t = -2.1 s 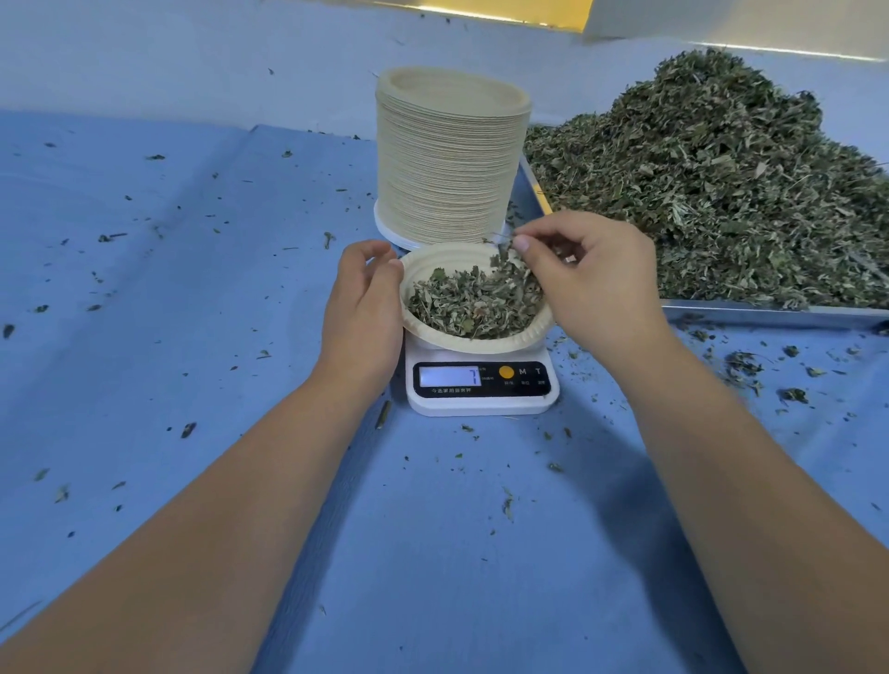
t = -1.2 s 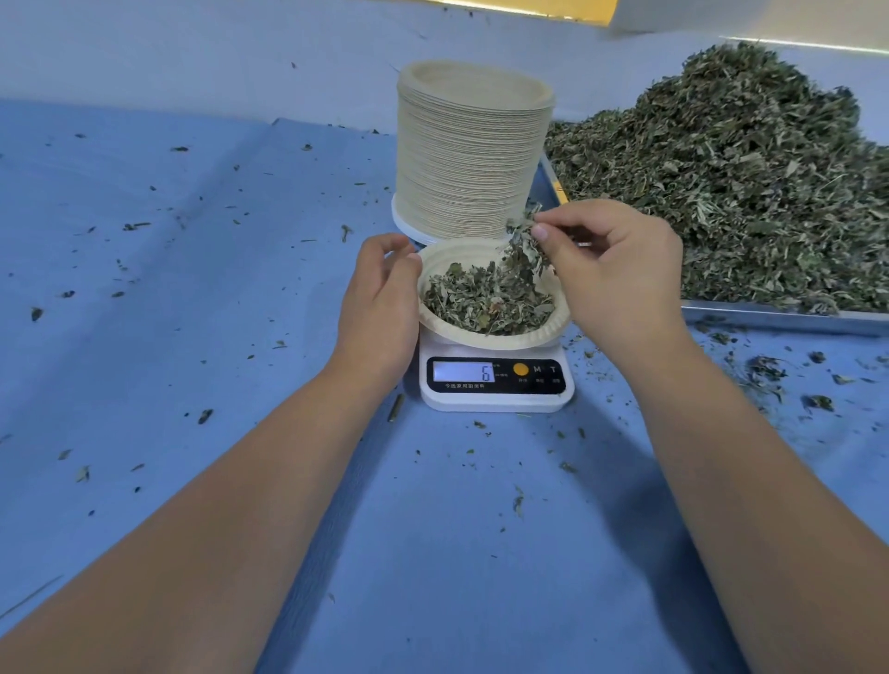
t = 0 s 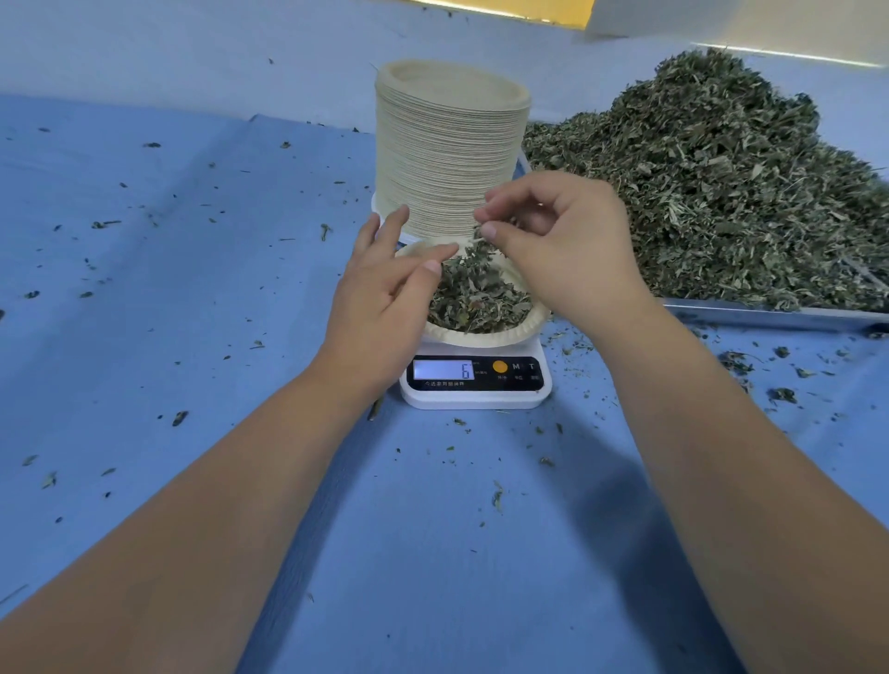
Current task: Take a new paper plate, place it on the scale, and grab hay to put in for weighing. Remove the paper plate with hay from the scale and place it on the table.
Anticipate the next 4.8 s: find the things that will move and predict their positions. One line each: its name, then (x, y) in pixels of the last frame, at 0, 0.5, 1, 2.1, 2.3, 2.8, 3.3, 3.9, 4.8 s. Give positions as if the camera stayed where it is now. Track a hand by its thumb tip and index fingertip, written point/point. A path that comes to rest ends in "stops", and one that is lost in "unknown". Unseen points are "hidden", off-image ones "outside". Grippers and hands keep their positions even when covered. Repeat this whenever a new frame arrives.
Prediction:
paper plate with hay: (472, 292) (472, 292) (472, 292) (442, 274) (394, 265) (75, 259) outside outside outside
small tuft of hay: (478, 254) (466, 245) (577, 236) hidden hidden hidden hidden hidden hidden
left hand: (429, 263)/(461, 242) (473, 275)/(489, 281) (449, 279)/(476, 276) (361, 255)/(372, 219) (303, 273)/(320, 236) outside outside outside outside
right hand: (489, 231)/(486, 216) (473, 227)/(474, 214) (586, 218)/(578, 208) (507, 276)/(514, 290) (431, 289)/(446, 289) (80, 321)/(106, 290) outside outside outside

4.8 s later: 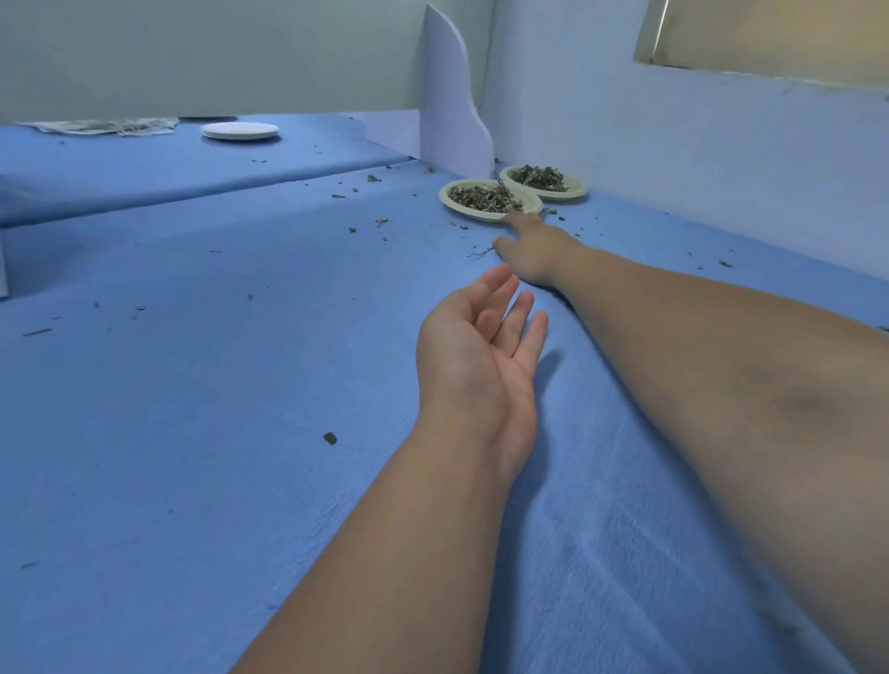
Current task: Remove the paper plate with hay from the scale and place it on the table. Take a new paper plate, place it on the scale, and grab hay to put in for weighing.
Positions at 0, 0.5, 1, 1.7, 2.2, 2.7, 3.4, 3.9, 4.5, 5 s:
left hand: (487, 295)/(516, 272) (506, 300)/(527, 279) (621, 408)/(621, 358) unknown
right hand: (498, 237)/(507, 216) (495, 242)/(515, 227) (659, 367)/(660, 329) unknown

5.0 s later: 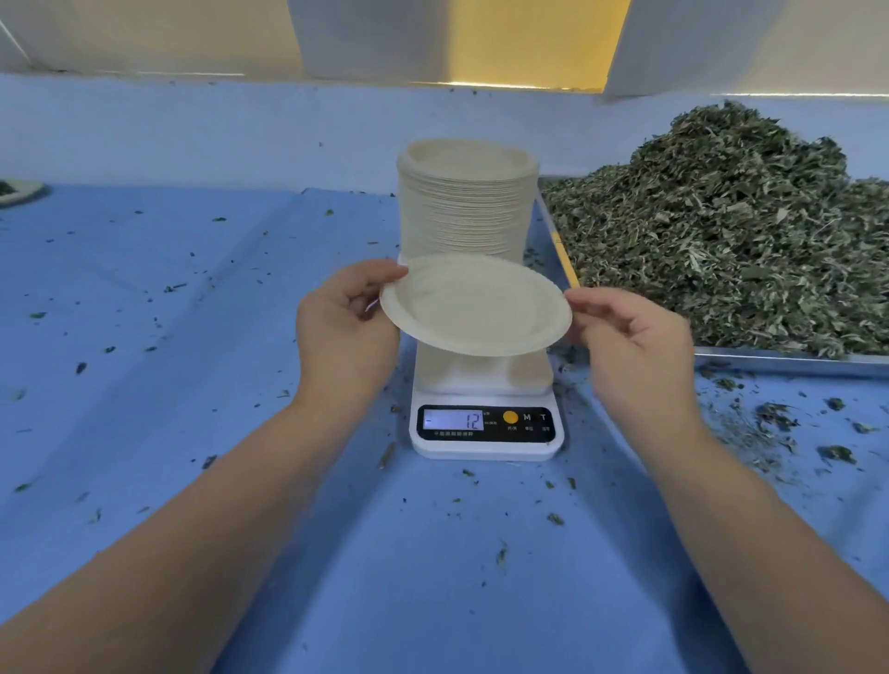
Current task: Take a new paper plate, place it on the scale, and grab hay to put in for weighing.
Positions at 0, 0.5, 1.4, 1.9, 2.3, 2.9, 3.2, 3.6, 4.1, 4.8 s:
beige paper plate: (475, 304) (478, 328) (477, 335) stops
left hand: (399, 299)/(403, 271) (412, 340)/(406, 313) (377, 344)/(395, 312) (371, 324)/(392, 308) (373, 322)/(394, 306) (373, 322)/(397, 307) stops
right hand: (593, 329)/(562, 294) (590, 344)/(560, 311) (596, 306)/(627, 309) (575, 295)/(615, 304) (574, 288)/(614, 333) (566, 282)/(603, 322) (567, 269)/(588, 293) (562, 277)/(592, 283) (577, 289)/(603, 321) (615, 262)/(628, 291)

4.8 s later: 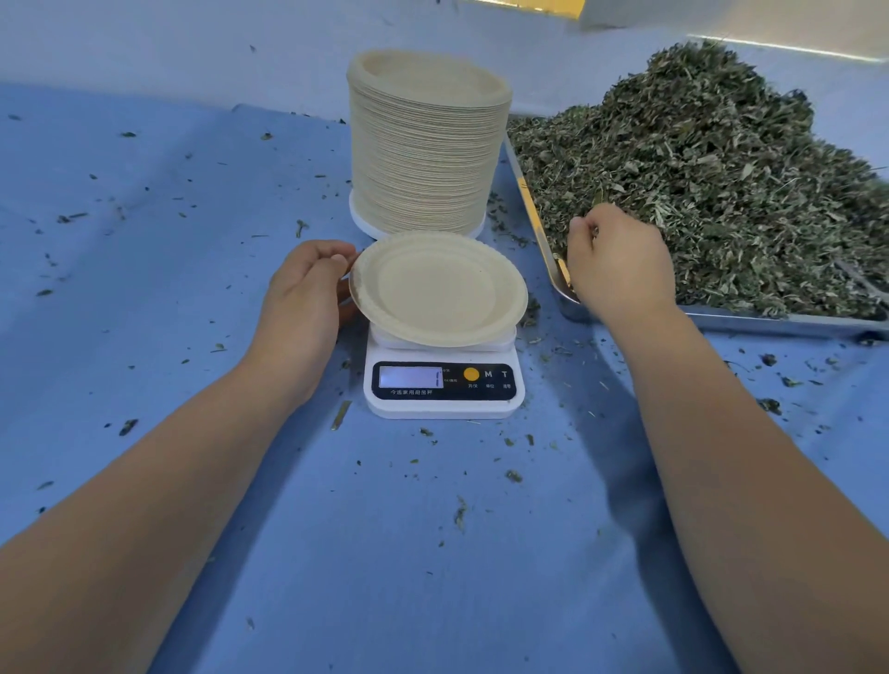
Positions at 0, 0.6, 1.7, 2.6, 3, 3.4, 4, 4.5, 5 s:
handful of hay: (594, 229) (593, 178) (430, 292) stops
right hand: (584, 214)/(594, 246) (577, 156)/(576, 185) (544, 236)/(532, 250) (571, 236)/(597, 284) (558, 244)/(602, 294) (574, 260)/(613, 300) (543, 254)/(582, 296) (555, 229)/(589, 272) (429, 152)/(466, 200)

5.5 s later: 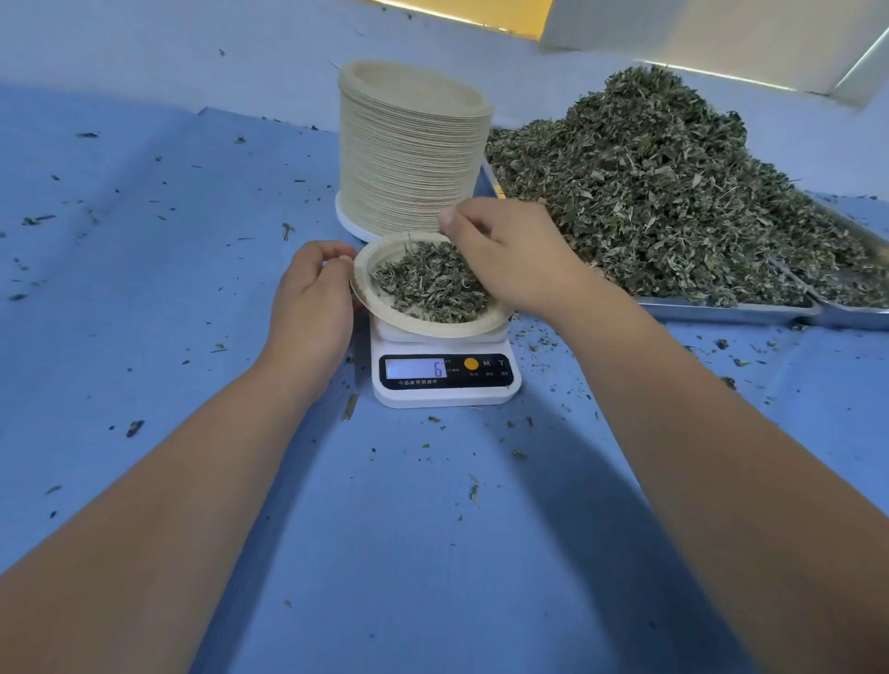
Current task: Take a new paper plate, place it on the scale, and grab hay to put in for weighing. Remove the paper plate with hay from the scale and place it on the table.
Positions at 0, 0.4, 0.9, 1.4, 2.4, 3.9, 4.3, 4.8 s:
beige paper plate: (433, 283) (433, 283) (433, 283) (433, 283) (13, 282) outside outside outside
handful of hay: (431, 285) (431, 285) (431, 285) (431, 285) outside outside outside outside
left hand: (340, 266)/(362, 256) (341, 267)/(363, 258) (341, 269)/(361, 259) (340, 265)/(364, 256) outside outside outside outside
right hand: (446, 211)/(468, 255) (538, 249)/(524, 272) (533, 263)/(529, 267) (544, 245)/(566, 280) (45, 349)/(122, 310) outside outside outside

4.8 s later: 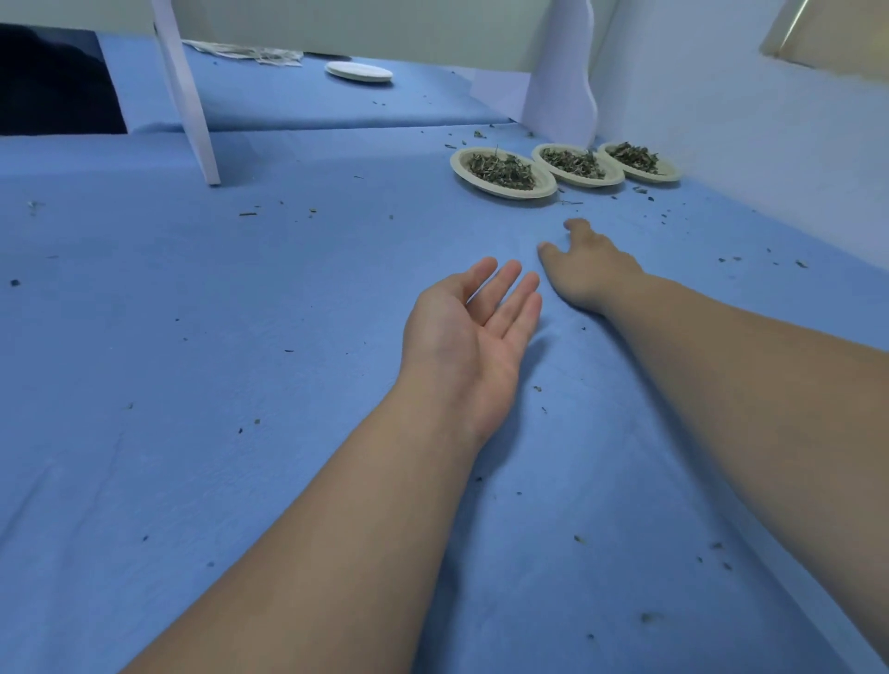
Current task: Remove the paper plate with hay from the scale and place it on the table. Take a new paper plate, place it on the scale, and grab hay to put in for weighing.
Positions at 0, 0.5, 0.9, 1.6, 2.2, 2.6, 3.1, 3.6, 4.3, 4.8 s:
left hand: (480, 286)/(504, 269) (662, 359)/(679, 345) outside unknown
right hand: (544, 242)/(568, 224) (678, 427)/(671, 422) outside unknown

